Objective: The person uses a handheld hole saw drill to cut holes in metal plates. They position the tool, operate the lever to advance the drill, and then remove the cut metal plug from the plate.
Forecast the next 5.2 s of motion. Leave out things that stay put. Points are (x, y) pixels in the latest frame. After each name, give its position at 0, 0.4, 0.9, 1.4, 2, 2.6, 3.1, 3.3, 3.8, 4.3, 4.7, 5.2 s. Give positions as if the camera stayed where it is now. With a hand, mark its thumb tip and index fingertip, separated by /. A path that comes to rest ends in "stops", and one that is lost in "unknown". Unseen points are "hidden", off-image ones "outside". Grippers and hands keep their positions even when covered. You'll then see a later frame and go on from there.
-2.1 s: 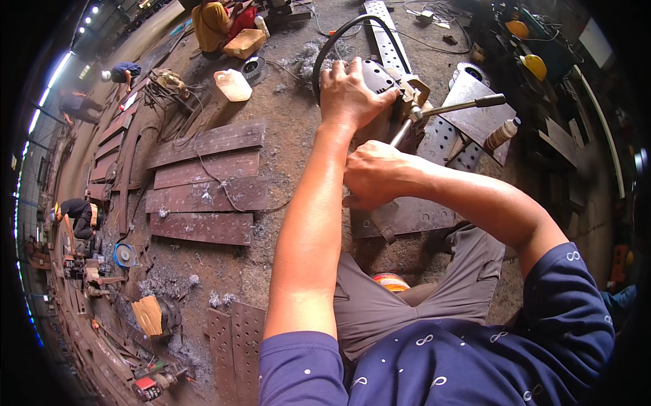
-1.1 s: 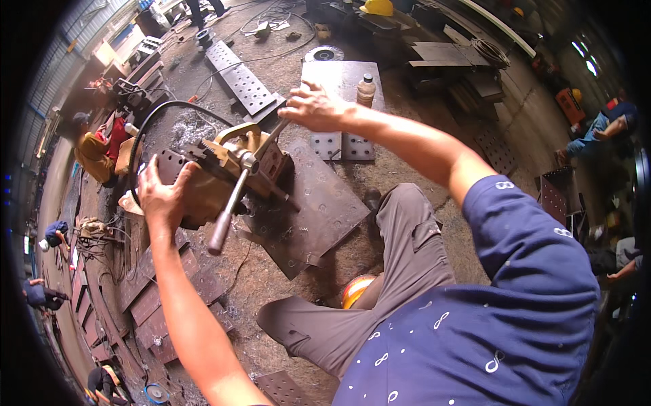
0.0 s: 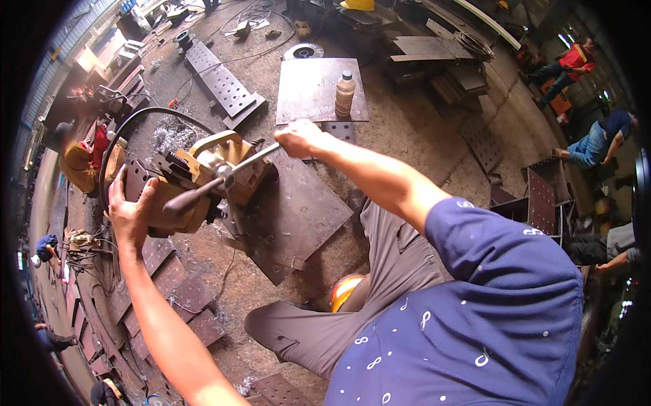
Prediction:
yellow magnetic drill with feed handles: (198, 183) (206, 180) (204, 197) (206, 209) (212, 211) (213, 206) (212, 205) (212, 201) (210, 200) (214, 188) (222, 185) (210, 205)
left hand: (152, 182)/(123, 167) (169, 175)/(131, 173) (161, 203)/(131, 182) (168, 214)/(131, 205) (185, 213)/(145, 205) (191, 209)/(149, 205) (191, 210)/(149, 205) (190, 209)/(150, 202) (189, 213)/(150, 205) (185, 207)/(148, 197) (197, 204)/(157, 203) (195, 203)/(153, 195)
right hand: (287, 143)/(285, 142) (285, 123)/(285, 124) (303, 156)/(300, 157) (288, 138)/(272, 130) (291, 166)/(285, 160) (290, 134)/(279, 131) (270, 133)/(271, 109) (268, 124)/(319, 108) (256, 140)/(263, 143) (260, 132)/(258, 138) (255, 137)/(275, 131) (233, 310)/(238, 286)

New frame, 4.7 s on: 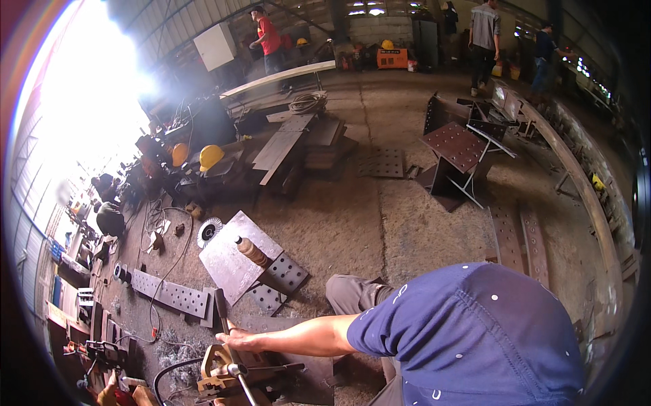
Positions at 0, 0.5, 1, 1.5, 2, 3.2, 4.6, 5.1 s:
yellow magnetic drill with feed handles: (224, 378) (222, 394) (217, 402) (225, 393) (223, 395) outside stops
right hand: (217, 335)/(228, 319) outside outside outside stops

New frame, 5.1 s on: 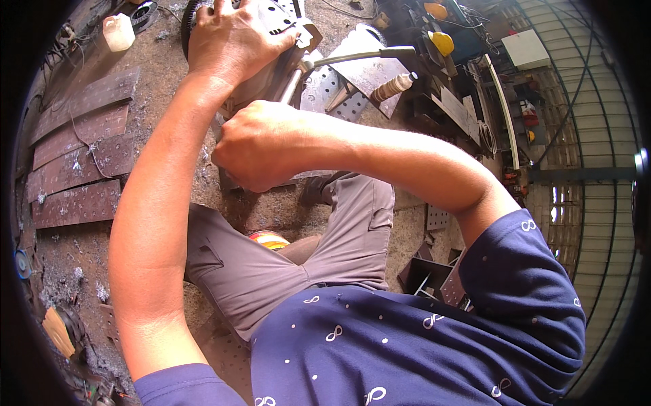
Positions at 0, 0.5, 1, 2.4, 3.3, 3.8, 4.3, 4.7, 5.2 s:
yellow magnetic drill with feed handles: (273, 51) (272, 34) (264, 55) (294, 65) (306, 62) (297, 65) (307, 63) stops
left hand: (296, 29)/outside (276, 34)/outside (279, 4)/outside (321, 25)/outside (333, 25)/outside (329, 39)/outside (317, 34)/outside (328, 39)/outside (329, 42)/outside
right hand: (243, 171)/(246, 162) (290, 103)/(284, 100) (314, 91)/(323, 69) (376, 68)/(371, 69) (329, 105)/(360, 89) (373, 89)/(369, 76) (381, 93)/(377, 78) (380, 81)/(375, 69) (379, 78)/(375, 66)

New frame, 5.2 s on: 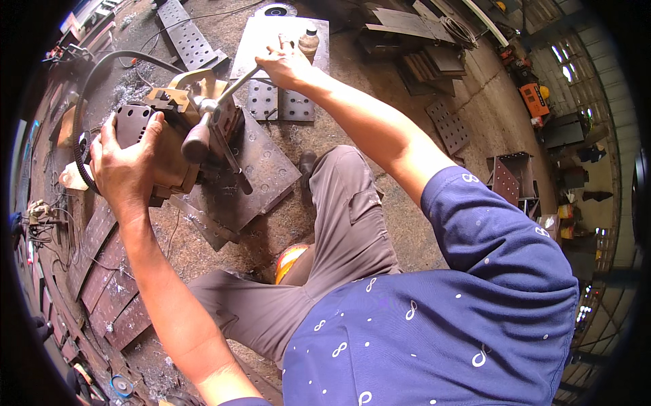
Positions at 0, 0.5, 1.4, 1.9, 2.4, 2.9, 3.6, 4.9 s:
yellow magnetic drill with feed handles: (181, 130) (180, 131) (180, 131) (181, 129) (180, 131) (181, 128) (180, 127) (159, 145)
left hand: (155, 119)/(111, 114) (155, 118)/(111, 112) (154, 119)/(111, 113) (153, 120)/(110, 113) (150, 122)/(109, 113) (151, 121)/(112, 112) (154, 120)/(114, 112) (170, 123)/(125, 102)
right hand: (269, 65)/(258, 57) (273, 66)/(261, 57) (260, 73)/(259, 57) (251, 62)/(301, 47) (236, 71)/(247, 76) (234, 72)/(237, 82) (236, 67)/(238, 76) (214, 243)/(212, 226)

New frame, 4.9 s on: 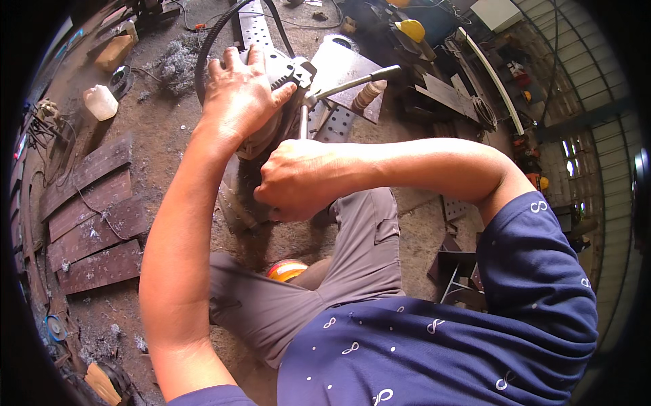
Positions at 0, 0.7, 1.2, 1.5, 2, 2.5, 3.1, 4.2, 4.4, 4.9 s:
right hand: (283, 210)/(284, 195) (274, 215)/(279, 197) (272, 216)/(277, 198) (276, 211)/(277, 199) (270, 214)/(275, 200) (269, 213)/(276, 201) (267, 213)/(272, 204) (265, 216)/(269, 209) (261, 211)/(261, 206) (367, 62)/(363, 44)

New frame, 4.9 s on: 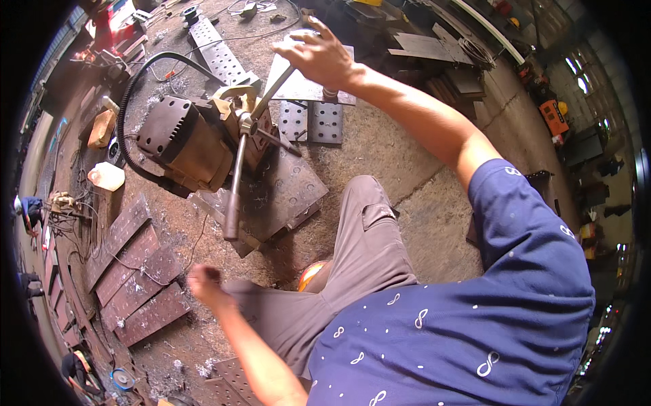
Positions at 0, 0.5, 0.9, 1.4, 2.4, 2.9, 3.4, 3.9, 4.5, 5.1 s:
yellow magnetic drill with feed handles: (203, 137) (193, 144) (189, 146) (198, 131) (217, 119) (210, 125) (215, 120) (221, 118) (202, 145) (199, 137)
flat metal strip: (219, 218) (232, 224) (236, 234) (230, 217) (276, 226) (268, 239) (281, 238) (247, 210) (240, 240) (245, 235)
left hand: (195, 265)/(201, 269) (257, 241)/(256, 246) (252, 254)/(255, 251) (257, 240)/(265, 243) (287, 261)/(286, 266) (291, 259)/(292, 264) (301, 253)/(302, 260) (263, 231)/(265, 235) (268, 257)/(273, 266) (128, 159)/(136, 149)
right hand: (282, 60)/(268, 46) (278, 154)/(273, 124) (278, 156)/(267, 131) (280, 153)/(269, 130) (286, 147)/(277, 125) (283, 147)/(274, 128) (284, 147)/(276, 127) (284, 148)/(277, 130) (294, 118)/(285, 109) (306, 119)/(305, 118)

